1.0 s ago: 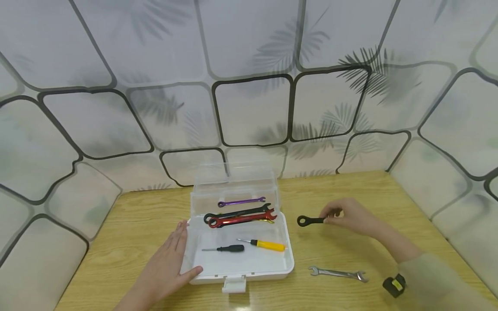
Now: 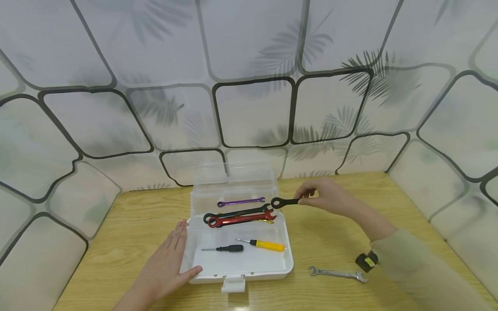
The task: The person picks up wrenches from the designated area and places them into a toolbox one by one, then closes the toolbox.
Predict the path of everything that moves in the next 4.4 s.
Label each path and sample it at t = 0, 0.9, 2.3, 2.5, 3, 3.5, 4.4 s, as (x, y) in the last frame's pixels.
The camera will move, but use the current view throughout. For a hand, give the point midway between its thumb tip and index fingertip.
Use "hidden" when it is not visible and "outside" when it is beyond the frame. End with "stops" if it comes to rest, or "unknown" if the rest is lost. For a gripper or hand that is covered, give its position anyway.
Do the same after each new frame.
black combination wrench: (300, 201) (261, 200) (235, 206) (234, 211) (235, 213) (236, 215) (241, 214)
right hand: (297, 202) (259, 201) (232, 207) (231, 210) (232, 213) (234, 214) (240, 208)

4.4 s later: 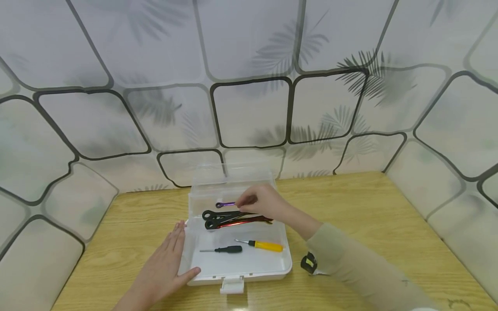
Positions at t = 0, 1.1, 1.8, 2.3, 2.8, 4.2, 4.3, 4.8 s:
right hand: (238, 208) (266, 214) (285, 219) (299, 228) (313, 243) (328, 271) stops

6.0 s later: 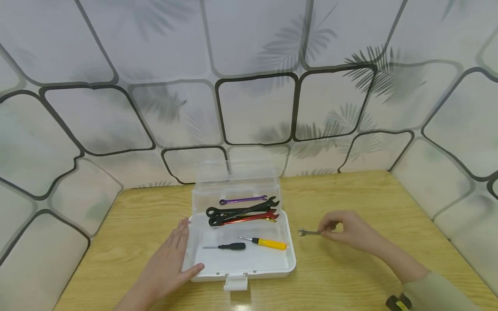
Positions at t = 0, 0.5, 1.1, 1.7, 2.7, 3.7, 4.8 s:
silver open-end wrench: (323, 232) (309, 221) (289, 210) (267, 205) (245, 204) (239, 209) (239, 210)
left hand: (198, 242) (198, 242) (198, 242) (198, 242) (198, 242) (198, 242) (192, 219)
right hand: (319, 233) (305, 222) (286, 210) (264, 206) (238, 208) (234, 208) (256, 190)

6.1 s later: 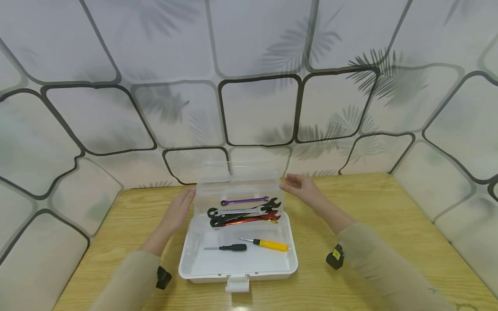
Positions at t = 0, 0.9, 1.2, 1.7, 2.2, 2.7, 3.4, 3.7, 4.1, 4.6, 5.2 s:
left hand: (193, 187) (199, 188) (198, 188) (198, 189) (199, 189) (198, 186) (187, 185) (186, 188) (186, 195) (190, 209) (189, 216)
right hand: (283, 180) (277, 188) (277, 188) (279, 188) (283, 183) (286, 179) (288, 180) (286, 187) (287, 194) (289, 206) (290, 217)

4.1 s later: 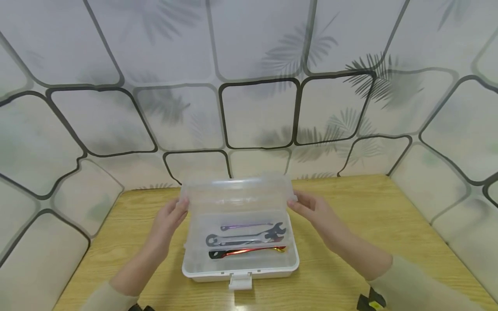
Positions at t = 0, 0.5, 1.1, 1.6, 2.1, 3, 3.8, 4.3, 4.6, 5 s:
white toolbox with clear lid: (240, 232) (240, 235) (239, 236) (239, 238) (240, 240) stops
left hand: (186, 198) (190, 211) (188, 219) (191, 230) (195, 244) (197, 249) stops
right hand: (286, 196) (289, 208) (290, 219) (289, 233) (288, 245) (288, 250) stops

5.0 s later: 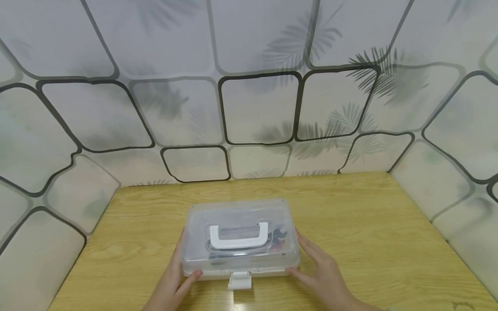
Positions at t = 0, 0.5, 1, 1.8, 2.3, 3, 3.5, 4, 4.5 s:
left hand: (195, 249) (196, 250) (196, 249) (224, 260) (229, 264) (233, 267) (231, 265) stops
right hand: (290, 251) (290, 252) (291, 250) (268, 261) (251, 267) (249, 270) (247, 269) stops

